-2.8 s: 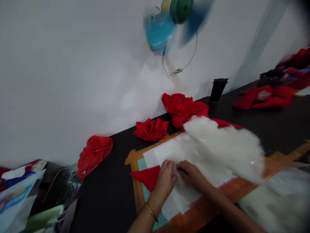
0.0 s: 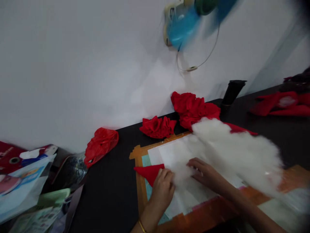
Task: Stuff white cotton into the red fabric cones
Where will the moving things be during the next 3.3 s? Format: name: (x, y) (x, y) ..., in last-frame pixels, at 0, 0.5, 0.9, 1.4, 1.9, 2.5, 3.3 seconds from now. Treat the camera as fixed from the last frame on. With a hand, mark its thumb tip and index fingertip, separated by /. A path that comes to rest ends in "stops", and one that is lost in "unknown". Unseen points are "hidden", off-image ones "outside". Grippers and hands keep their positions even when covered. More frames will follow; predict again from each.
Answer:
tuft of white cotton: (182, 173) (178, 172) (178, 175) (185, 175) (183, 176) (182, 185) (182, 177)
left hand: (170, 185)/(176, 177) (174, 179)/(178, 179) (173, 178)/(171, 167) (172, 175)/(177, 175) (174, 178)/(177, 172) (176, 185)/(180, 185) (161, 183)/(159, 179)
right hand: (195, 174)/(188, 167) (181, 184)/(176, 176) (194, 183)/(186, 168) (198, 180)/(191, 178) (195, 176)/(191, 175) (183, 193)/(173, 172) (188, 176)/(183, 176)

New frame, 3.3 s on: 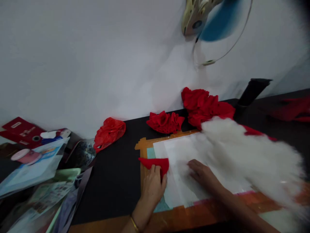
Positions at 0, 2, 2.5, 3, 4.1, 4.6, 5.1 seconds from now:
red fabric cone: (157, 164) (162, 165) (163, 165) (163, 165) (166, 166) (166, 165) (163, 169)
left hand: (163, 174)/(162, 170) (166, 158)/(156, 150) unknown
right hand: (191, 171)/(186, 170) (164, 164)/(157, 162) (167, 165)/(162, 158) (164, 164)/(158, 162) (170, 182)/(164, 182) (166, 180)/(160, 171) unknown

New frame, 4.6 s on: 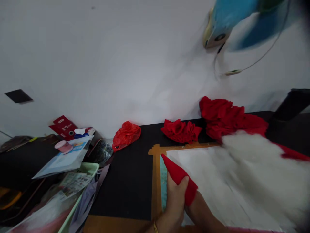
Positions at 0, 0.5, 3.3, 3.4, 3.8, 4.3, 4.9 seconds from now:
red fabric cone: (180, 176) (177, 179) (175, 180) (171, 178) (173, 177) (175, 178) (171, 174)

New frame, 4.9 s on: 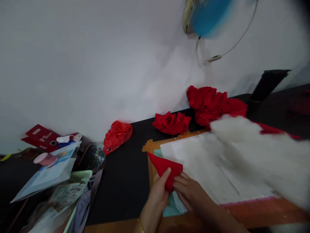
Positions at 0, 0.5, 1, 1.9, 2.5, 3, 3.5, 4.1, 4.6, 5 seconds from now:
red fabric cone: (167, 168) (176, 174) (163, 167) (168, 168) (171, 169) (177, 170) (179, 172) (178, 169) (178, 172) (178, 172)
tuft of white cotton: hidden hidden (170, 176) hidden hidden hidden (183, 187) (181, 177) hidden hidden
left hand: (171, 168)/(170, 166) (190, 186)/(183, 169) (159, 158)/(165, 160) unknown
right hand: (179, 189)/(170, 191) (179, 173)/(179, 177) (183, 179)/(179, 179) (183, 174)/(183, 176) (185, 163)/(182, 158) (176, 166)/(179, 172) (176, 167)/(178, 171) (187, 171)/(183, 167) (186, 176)/(181, 168) (188, 178)/(182, 171)

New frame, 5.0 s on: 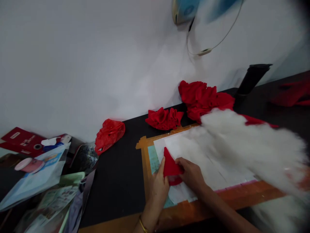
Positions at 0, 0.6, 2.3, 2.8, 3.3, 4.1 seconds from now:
red fabric cone: (171, 166) (167, 167) (285, 106) stops
red fabric cone: hidden hidden hidden hidden (180, 118) (161, 167)
left hand: (165, 178)/(164, 158) (160, 180)/(164, 169) (176, 176)/(179, 172) unknown
right hand: (181, 172)/(174, 165) (180, 179)/(176, 177) (233, 128)/(228, 125) (181, 122)/(177, 121) (188, 116)/(183, 114) (196, 135)/(188, 130)

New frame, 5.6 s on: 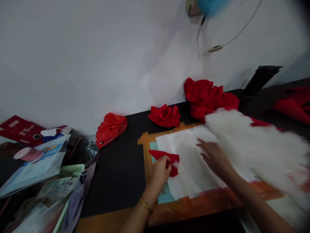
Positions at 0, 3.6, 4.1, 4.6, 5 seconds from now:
red fabric cone: (167, 160) (174, 189) (167, 181) (165, 165) (165, 159)
large wad of white cotton: (259, 148) (259, 148) (259, 148) (259, 148) (252, 142)
left hand: (168, 166)/(171, 163) (166, 161)/(165, 158) (158, 159)/(157, 157) (159, 152)/(153, 149) (196, 158)/(193, 144)

